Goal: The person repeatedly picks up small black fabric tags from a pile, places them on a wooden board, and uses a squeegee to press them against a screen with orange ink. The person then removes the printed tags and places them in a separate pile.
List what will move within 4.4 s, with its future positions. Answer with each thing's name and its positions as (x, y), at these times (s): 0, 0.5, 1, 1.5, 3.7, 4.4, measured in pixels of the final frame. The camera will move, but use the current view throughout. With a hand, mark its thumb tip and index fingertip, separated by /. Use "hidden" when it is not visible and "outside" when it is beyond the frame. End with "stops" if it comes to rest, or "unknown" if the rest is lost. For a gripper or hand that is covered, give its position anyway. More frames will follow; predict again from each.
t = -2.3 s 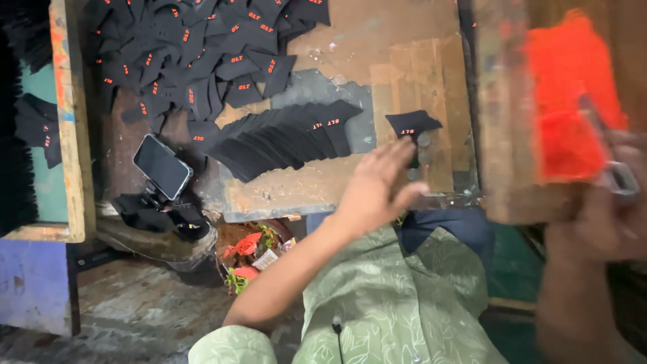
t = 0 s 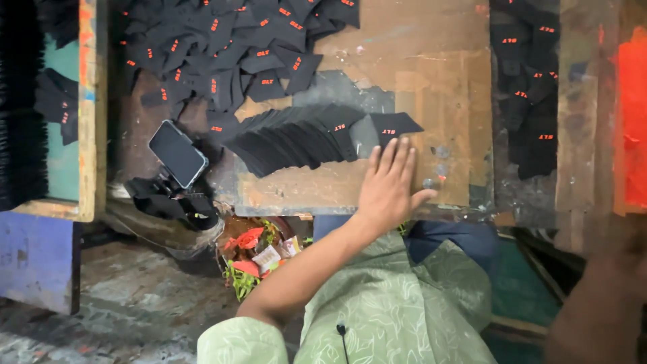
wooden printing screen with orange ink: hidden hidden (593, 125) (527, 115) hidden (530, 111)
small white squeegee: hidden hidden (575, 164) (432, 158) hidden (433, 153)
black fabric tag: (392, 127) (441, 127) (446, 132) hidden hidden hidden
left hand: (432, 193)/(407, 147) (448, 199)/(438, 150) (444, 190)/(438, 139) (401, 176)/(384, 152) (452, 220)/(447, 163) (405, 180)/(386, 151)

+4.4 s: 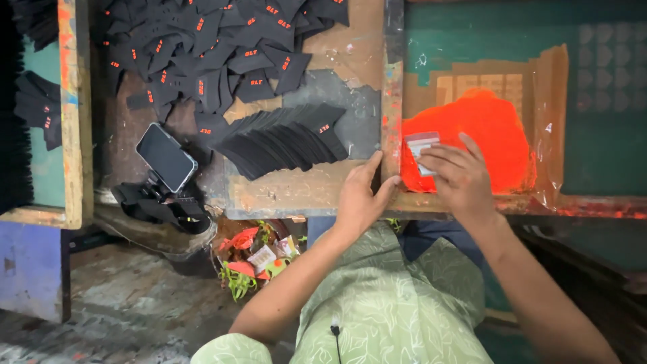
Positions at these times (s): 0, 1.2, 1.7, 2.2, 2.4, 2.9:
wooden printing screen with orange ink: (521, 109) hidden hidden (621, 117) (559, 107) (527, 104)
small white squeegee: (425, 154) hidden hidden outside (524, 150) (433, 175)
black fabric tag: (326, 127) hidden (393, 134) (453, 123) (453, 123) hidden
left hand: (398, 181)/(377, 152) (368, 37)/(360, 37) (421, 202)/(391, 158) (444, 220)/(437, 166) (433, 186)/(422, 135) (401, 181)/(375, 151)

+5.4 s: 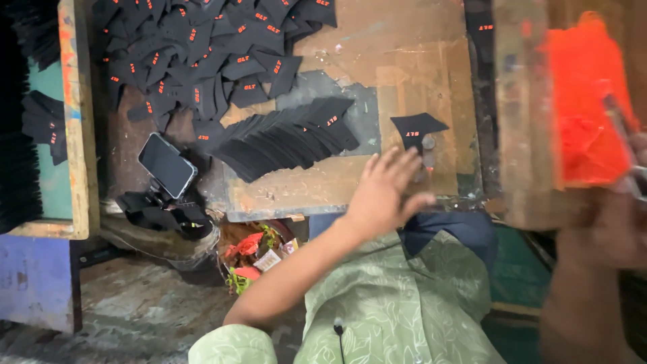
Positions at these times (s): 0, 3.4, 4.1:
wooden printing screen with orange ink: hidden (582, 104) (494, 98)
small white squeegee: hidden (622, 145) (410, 151)
left hand: (430, 202)/(417, 157) (430, 196)/(416, 147) (384, 177)/(363, 147)

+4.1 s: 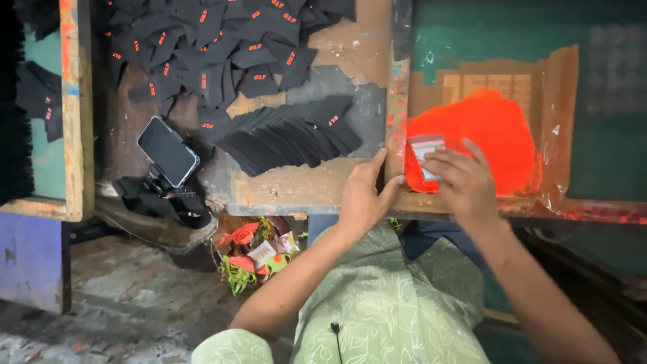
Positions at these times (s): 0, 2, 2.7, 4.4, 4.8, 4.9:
wooden printing screen with orange ink: (524, 109) hidden (526, 111) hidden (621, 125) (578, 121)
small white squeegee: (430, 157) hidden (427, 154) hidden outside (551, 162)
black fabric tag: (335, 119) (437, 129) hidden hidden hidden hidden
black fabric tag: hidden (333, 120) (333, 120) (419, 124) (444, 130) (444, 130)
left hand: (401, 181)/(381, 149) (444, 223)/(445, 171) (400, 179)/(379, 149) (436, 202)/(420, 153) (451, 211)/(444, 160) (441, 185)/(434, 136)

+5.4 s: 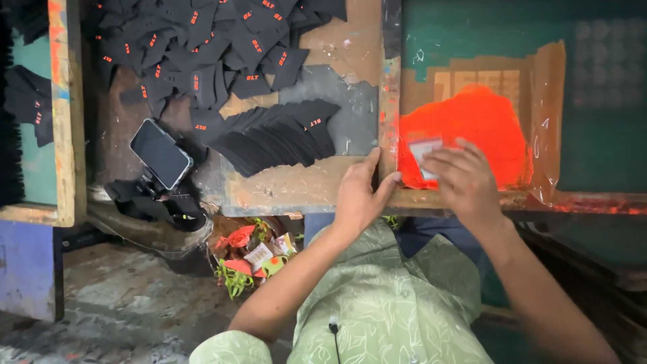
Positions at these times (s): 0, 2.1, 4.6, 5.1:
wooden printing screen with orange ink: (520, 106) hidden hidden (629, 121)
small white squeegee: (428, 158) hidden hidden outside
black fabric tag: hidden (326, 122) (346, 132) (436, 126)
left hand: (397, 177)/(375, 149) (447, 215)/(440, 162) (397, 185)/(357, 147) (444, 229)/(443, 170)

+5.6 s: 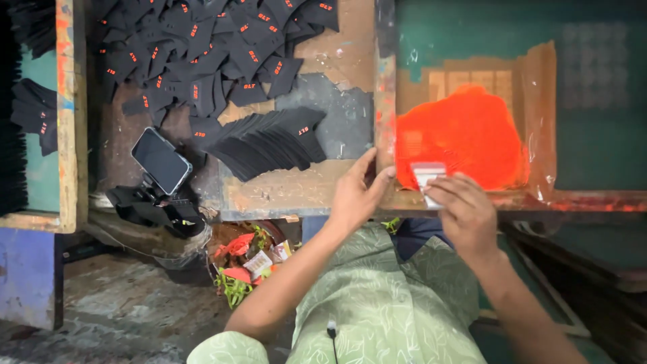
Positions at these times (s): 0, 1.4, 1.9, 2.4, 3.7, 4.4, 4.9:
small white squeegee: (431, 183) hidden hidden hidden (419, 173) hidden hidden
black fabric tag: (304, 129) (304, 129) (363, 135) (425, 132) hidden (409, 121) hidden
black fabric tag: hidden hidden (335, 131) (338, 131) (338, 131) (338, 131) (348, 130)
left hand: (395, 172)/(378, 149) (356, 101)/(350, 94) (401, 197)/(370, 156) (434, 218)/(425, 164) (390, 183)/(370, 156) (383, 99)/(376, 93) (393, 184)/(358, 144)

